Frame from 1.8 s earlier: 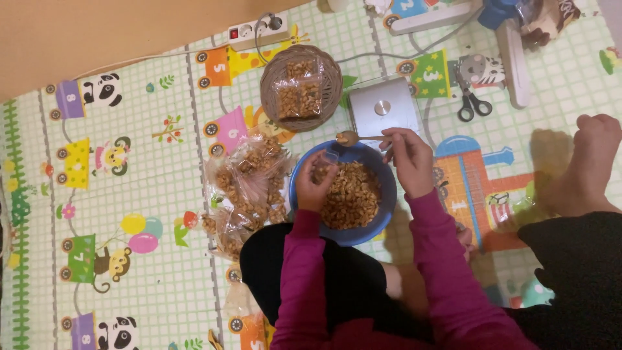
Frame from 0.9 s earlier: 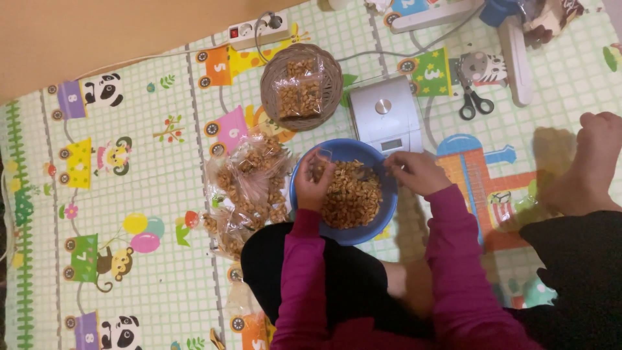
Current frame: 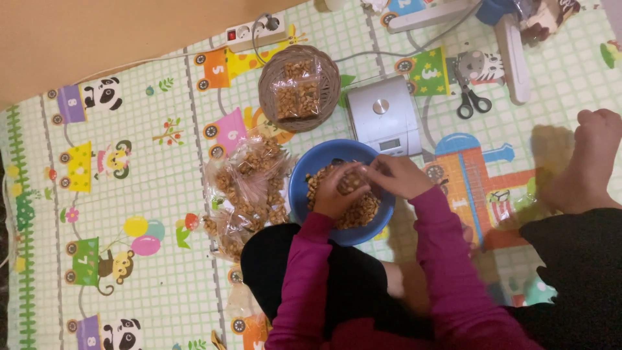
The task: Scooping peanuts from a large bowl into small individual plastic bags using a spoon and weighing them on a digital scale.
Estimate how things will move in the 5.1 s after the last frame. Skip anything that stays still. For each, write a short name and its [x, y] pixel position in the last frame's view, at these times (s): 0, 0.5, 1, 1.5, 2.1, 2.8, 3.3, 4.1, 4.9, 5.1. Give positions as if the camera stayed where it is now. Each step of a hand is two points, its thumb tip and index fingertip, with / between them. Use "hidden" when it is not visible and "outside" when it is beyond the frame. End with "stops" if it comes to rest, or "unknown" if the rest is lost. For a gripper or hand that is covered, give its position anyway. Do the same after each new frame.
small clear plastic bag of peanuts: [351, 180] [365, 150] [382, 116] [386, 116] [386, 116] [386, 116] [386, 116] [386, 116] [392, 137] [369, 163]
left hand: [370, 188]/[360, 161] [349, 166]/[335, 148] [348, 169]/[337, 152] [345, 167]/[335, 151] [345, 167]/[334, 152] [341, 166]/[334, 151] [340, 166]/[334, 151] [340, 166]/[334, 152] [351, 170]/[336, 151] [360, 177]/[339, 148]
right hand: [366, 173]/[373, 176] [379, 144]/[379, 144] [402, 121]/[400, 116] [442, 131]/[441, 124] [434, 152]/[436, 147] [437, 152]/[437, 148] [435, 152]/[436, 148] [416, 141]/[414, 141] [407, 134]/[406, 133] [374, 158]/[373, 159]

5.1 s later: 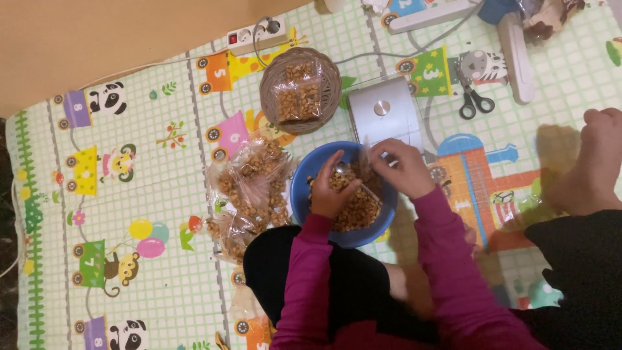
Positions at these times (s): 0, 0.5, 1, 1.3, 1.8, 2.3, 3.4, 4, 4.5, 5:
metal spoon: [361, 185] [358, 181] [355, 179] [360, 178] [338, 169] [335, 178] [345, 173] [359, 149] [351, 156] [365, 167]
small clear plastic bag of peanuts: [368, 164] [335, 173] [302, 169] [296, 170] [291, 171] [291, 172] [292, 172] [320, 173] [322, 173] [303, 168]
left hand: [360, 179]/[339, 150] [352, 175]/[336, 154] [317, 165]/[307, 157] [310, 164]/[299, 159] [302, 163]/[294, 157] [304, 164]/[295, 157] [306, 163]/[297, 156] [338, 170]/[323, 158] [338, 170]/[323, 158] [300, 164]/[300, 151]
right hand: [373, 160]/[373, 161] [352, 170]/[351, 174] [367, 187]/[370, 188] [367, 190]/[367, 186] [344, 167]/[342, 166] [344, 170]/[337, 172] [352, 166]/[343, 169] [386, 142]/[373, 144] [373, 151]/[361, 152] [377, 163]/[372, 163]

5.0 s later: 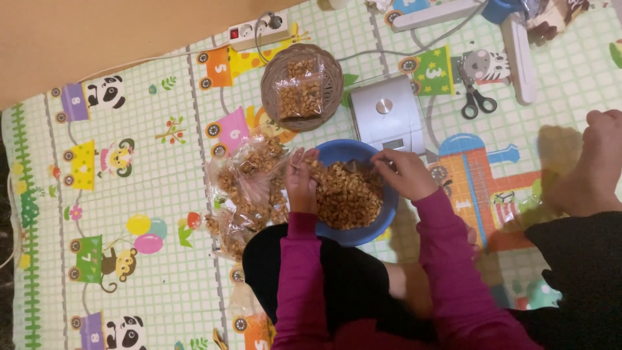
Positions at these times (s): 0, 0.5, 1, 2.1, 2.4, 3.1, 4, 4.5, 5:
metal spoon: [367, 165] [351, 176] hidden [357, 179] stops
small clear plastic bag of peanuts: [304, 165] [311, 165] [351, 176] [390, 116] [390, 116] [390, 116] [390, 116] [401, 122] [345, 171]
left hand: [302, 161]/[302, 148] [322, 163]/[314, 149] [371, 185]/[360, 156] [343, 165]/[333, 149] [339, 164]/[330, 150] [339, 165]/[330, 150] [337, 164]/[329, 150] [344, 165]/[333, 149] [364, 178]/[342, 149]
right hand: [380, 162]/[374, 162] [367, 186]/[371, 192] [359, 168]/[367, 171] [437, 140]/[435, 133] [398, 172]/[394, 175] [392, 178]/[392, 179] [419, 135]/[420, 139] [413, 121]/[413, 124] [365, 165]/[365, 167]

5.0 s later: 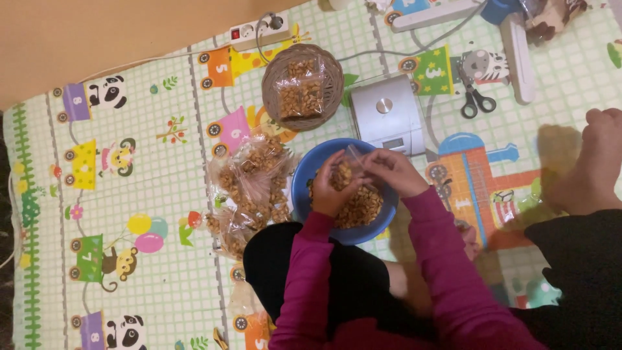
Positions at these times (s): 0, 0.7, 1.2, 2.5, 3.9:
metal spoon: [357, 179] [358, 179] [369, 164] [369, 153] [357, 192]
small clear plastic bag of peanuts: [344, 170] [325, 168] [331, 170] [338, 172] [349, 177]
left hand: [363, 177]/[341, 148] [339, 167]/[323, 150] [345, 168]/[331, 151] [355, 172]/[340, 153] [368, 184]/[355, 157]
right hand: [364, 165]/[364, 167] [369, 185]/[369, 187] [378, 150]/[377, 150] [393, 141]/[385, 145] [366, 173]/[366, 171]

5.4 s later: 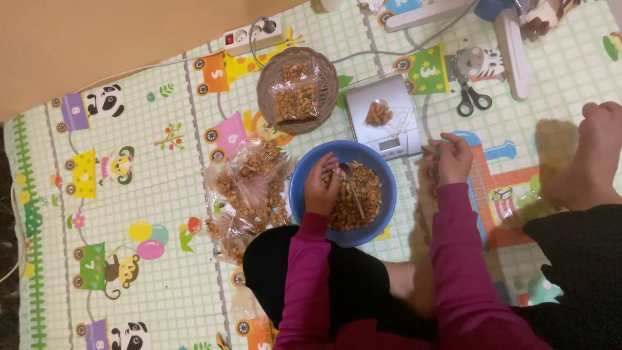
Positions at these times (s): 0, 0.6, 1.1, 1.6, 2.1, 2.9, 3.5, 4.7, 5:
metal spoon: [353, 190] [353, 190] [353, 190] [353, 190] [353, 190] [353, 190] [353, 190] [347, 172] [351, 174]
small clear plastic bag of peanuts: [382, 115] [382, 115] [382, 115] [382, 115] [382, 115] [382, 115] [359, 141] [308, 172] [307, 171]
left hand: [338, 167]/[331, 152] [335, 169]/[329, 154] [327, 176]/[323, 163] [328, 180]/[324, 166] [328, 179]/[325, 166] [326, 176]/[324, 163] [343, 179]/[326, 157] [320, 165]/[306, 153] [319, 164]/[305, 154]
right hand: [444, 144]/[445, 134] [422, 154]/[422, 153] [422, 155]/[422, 153] [422, 151]/[419, 149] [421, 147]/[418, 146] [403, 122]/[404, 122] [369, 146]/[370, 144] [357, 189]/[363, 190] [359, 178]/[365, 184]

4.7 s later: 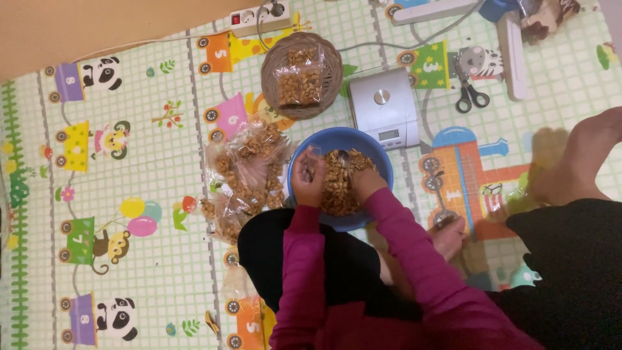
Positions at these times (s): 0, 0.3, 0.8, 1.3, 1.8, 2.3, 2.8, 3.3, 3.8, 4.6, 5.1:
metal spoon: [348, 167] [353, 169] [358, 155] [357, 158] [355, 155] [363, 140] [351, 142] [354, 149] [354, 178] stops
small clear plastic bag of peanuts: [310, 164] [310, 164] [312, 165] [313, 164] [312, 163] [318, 165] [321, 167] [318, 165] [334, 169] [385, 105] [386, 105]
left hand: [323, 158]/[309, 146] [322, 157]/[308, 146] [324, 158]/[310, 147] [324, 159]/[311, 148] [326, 159]/[310, 148] [333, 162]/[317, 150] [336, 164]/[320, 149] [332, 162]/[315, 147] [351, 168]/[334, 150] [343, 164]/[328, 147] [340, 163]/[326, 146]
right hand: [355, 185]/[361, 186] [360, 173]/[365, 179] [366, 144]/[364, 144] [363, 149]/[359, 150] [364, 148]/[359, 149] [386, 131]/[379, 134] [362, 134]/[353, 137] [365, 153]/[362, 149] [350, 153]/[351, 166] [406, 116]/[406, 106] [442, 118]/[445, 113]

